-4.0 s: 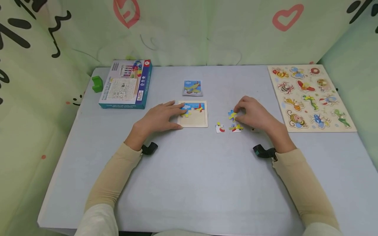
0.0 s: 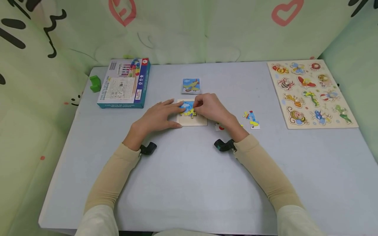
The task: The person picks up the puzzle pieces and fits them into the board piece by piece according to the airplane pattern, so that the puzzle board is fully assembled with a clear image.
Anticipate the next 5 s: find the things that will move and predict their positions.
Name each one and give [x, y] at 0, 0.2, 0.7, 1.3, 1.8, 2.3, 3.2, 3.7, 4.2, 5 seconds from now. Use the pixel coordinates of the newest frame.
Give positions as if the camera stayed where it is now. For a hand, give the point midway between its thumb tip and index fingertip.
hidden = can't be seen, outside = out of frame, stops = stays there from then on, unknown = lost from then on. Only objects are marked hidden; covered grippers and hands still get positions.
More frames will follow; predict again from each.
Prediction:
right hand: [199, 110] [199, 110] [199, 110] [199, 110] [200, 110] [208, 109] [254, 112] [252, 113] stops

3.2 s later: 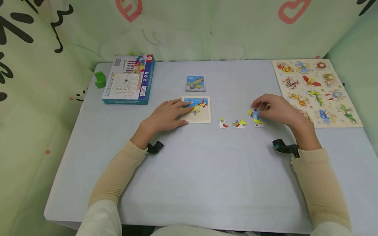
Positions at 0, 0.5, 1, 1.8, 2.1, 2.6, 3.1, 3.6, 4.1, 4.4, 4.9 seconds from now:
blue sky puzzle piece with red tab: [254, 113] [253, 113] [253, 114] [248, 111] [241, 110] [223, 107] [213, 111] [206, 109] stops
right hand: [258, 110] [257, 112] [256, 112] [255, 110] [248, 108] [231, 105] [219, 107] [213, 106] [210, 105] stops

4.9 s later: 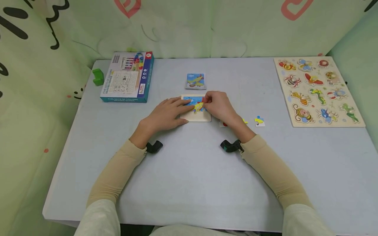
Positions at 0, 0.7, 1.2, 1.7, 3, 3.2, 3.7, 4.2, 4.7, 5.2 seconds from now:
white puzzle piece with red airplane nose: [223, 125] [223, 125] [223, 125] [223, 122] [220, 126] [217, 127] [212, 129] [200, 118] [191, 115] [188, 114]
right hand: [209, 105] [211, 106] [229, 113] [228, 121] [226, 126] [224, 127] [219, 127] [208, 117] [198, 112] [195, 112]

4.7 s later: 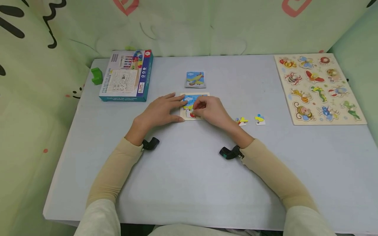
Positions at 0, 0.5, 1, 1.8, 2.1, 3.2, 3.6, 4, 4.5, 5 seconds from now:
right hand: [198, 111] [195, 111] [196, 112] [196, 116] [196, 117] [200, 118] [219, 115] [243, 118] [245, 122] [244, 122]

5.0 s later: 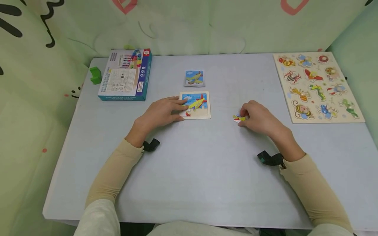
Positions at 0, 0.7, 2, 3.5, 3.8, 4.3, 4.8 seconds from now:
yellow, red and white puzzle piece: [239, 119] [239, 116] [198, 113] stops
right hand: [244, 121] [243, 118] [203, 109] [202, 111] [202, 111] [202, 110] [206, 111]

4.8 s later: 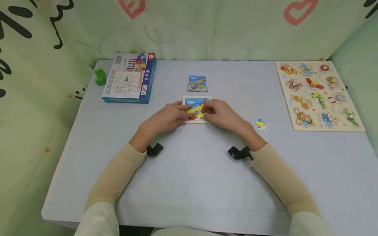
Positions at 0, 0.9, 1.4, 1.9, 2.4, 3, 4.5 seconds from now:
yellow wingtip corner puzzle piece: [260, 125] [260, 125] [261, 123] [257, 123] [254, 122] [231, 117] [205, 115]
right hand: [209, 115] [254, 114] [262, 123] [260, 123] [257, 120] [236, 114] [211, 113]

